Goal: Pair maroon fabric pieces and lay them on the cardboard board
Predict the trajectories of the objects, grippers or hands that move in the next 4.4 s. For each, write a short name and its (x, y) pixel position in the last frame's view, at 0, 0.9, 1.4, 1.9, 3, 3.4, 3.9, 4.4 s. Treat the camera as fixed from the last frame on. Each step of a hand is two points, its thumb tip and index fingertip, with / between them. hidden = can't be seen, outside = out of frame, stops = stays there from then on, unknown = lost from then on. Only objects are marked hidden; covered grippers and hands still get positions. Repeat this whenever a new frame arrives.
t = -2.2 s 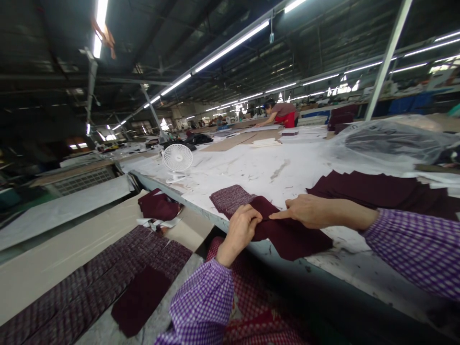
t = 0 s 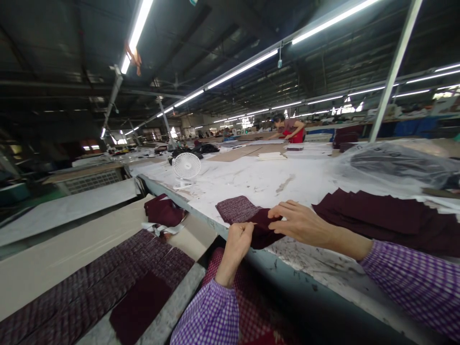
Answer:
maroon fabric piece: (262, 223) (232, 200) (287, 239) (298, 245) (299, 245) (299, 245) (299, 245) (295, 245)
left hand: (253, 222)/(255, 238) (226, 212)/(235, 213) (261, 214)/(267, 214) (283, 223)/(289, 222) (285, 222)/(290, 226) (283, 222)/(290, 224) (286, 223)/(292, 224) (269, 227)/(274, 227)

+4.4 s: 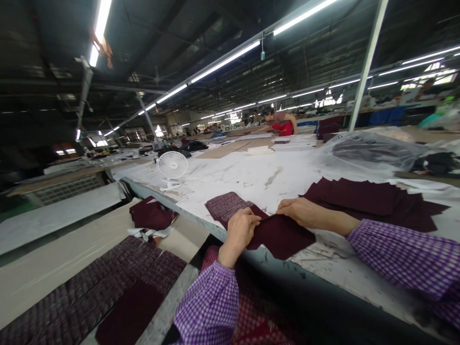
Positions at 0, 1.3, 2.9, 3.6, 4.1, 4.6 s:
maroon fabric piece: (255, 214) (255, 214) hidden (217, 227) (256, 213) (270, 229)
left hand: (258, 221)/(263, 220) (245, 222)/(251, 226) unknown

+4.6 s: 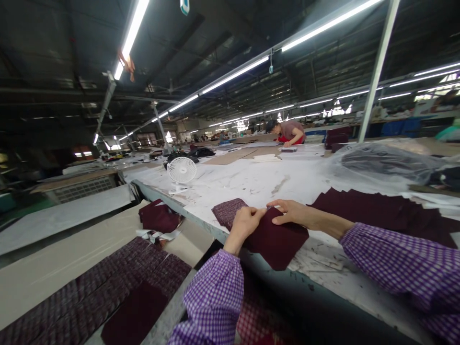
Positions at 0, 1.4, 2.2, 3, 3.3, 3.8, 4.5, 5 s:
maroon fabric piece: (277, 238) (287, 244) (283, 243) (281, 244) (281, 246) (318, 208) hidden hidden
maroon fabric piece: (257, 223) (257, 223) (257, 223) (257, 223) (257, 223) (257, 223) (250, 215) (236, 215)
left hand: (263, 210)/(265, 218) (274, 224)/(281, 224) (260, 226)/(264, 229) (247, 228)/(251, 231) (249, 228)/(250, 231) (262, 246)/(256, 236) (234, 217)/(237, 227) unknown
right hand: (274, 223)/(265, 209) (286, 214)/(280, 218) (284, 222)/(268, 226) (280, 220)/(257, 227) (273, 226)/(253, 227) (313, 196)/(316, 198) (287, 193)/(288, 199) (255, 229)/(252, 225)

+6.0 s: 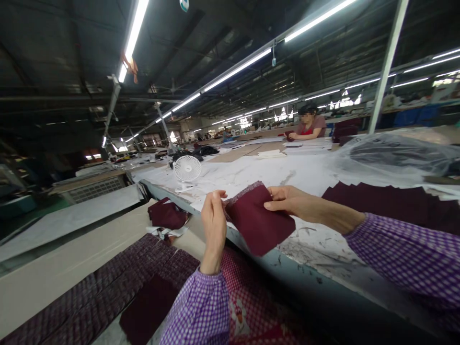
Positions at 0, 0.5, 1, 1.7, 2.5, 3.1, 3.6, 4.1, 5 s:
maroon fabric piece: (260, 219) (281, 233) (285, 230) (295, 237) (295, 238) (294, 239) (292, 239) (290, 238) (305, 233)
left hand: (217, 195)/(229, 196) (270, 210)/(269, 211) (266, 197)/(267, 206) (280, 216)/(284, 219) (281, 216)/(286, 220) (274, 220)/(279, 221) (266, 222)/(270, 226) (256, 222)/(258, 221) (275, 249)/(261, 228)
right hand: (263, 210)/(258, 208) (286, 224)/(284, 223) (293, 222)/(291, 225) (295, 210)/(291, 213) (295, 215)/(292, 217) (293, 216)/(285, 220) (296, 218)/(276, 221) (290, 218)/(268, 221) (285, 221)/(281, 221)

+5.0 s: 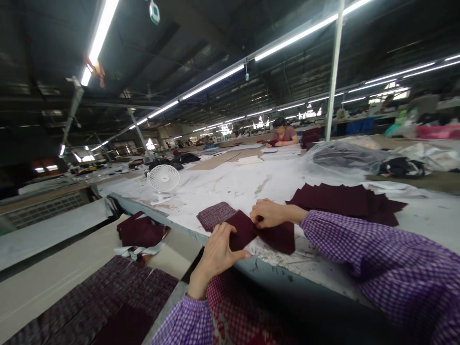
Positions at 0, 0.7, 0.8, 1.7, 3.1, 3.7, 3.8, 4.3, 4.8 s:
maroon fabric piece: (277, 235) (328, 204) (332, 201) hidden hidden hidden hidden hidden hidden
maroon fabric piece: (241, 229) (241, 229) (241, 229) (227, 218) (228, 230) (239, 230) (237, 234) (246, 220) (254, 237)
left hand: (251, 254)/(237, 235) (244, 241)/(241, 238) (243, 239)/(242, 238) (223, 222)/(224, 230) (216, 222)/(219, 222) (235, 242)/(239, 235) (216, 232)/(226, 222) (209, 210)/(221, 223) (244, 217)/(247, 215)

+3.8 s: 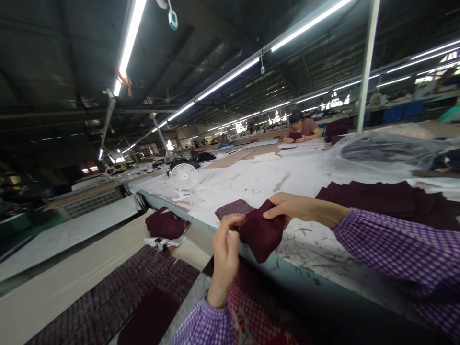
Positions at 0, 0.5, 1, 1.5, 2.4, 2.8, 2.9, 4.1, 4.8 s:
maroon fabric piece: (260, 231) (269, 217) (275, 236) (282, 239) (282, 239) (279, 239) (278, 238) (275, 240) (278, 234)
left hand: (238, 228)/(246, 219) (229, 206)/(241, 220) (263, 215)/(267, 213) (269, 219)/(277, 218) (271, 219)/(278, 220) (255, 224)/(261, 225) (255, 224)/(261, 225) (241, 224)/(247, 225) (258, 232)/(249, 229)
right hand: (264, 221)/(267, 221) (272, 205)/(263, 204) (277, 226)/(283, 226) (285, 212)/(280, 215) (287, 211)/(278, 213) unknown

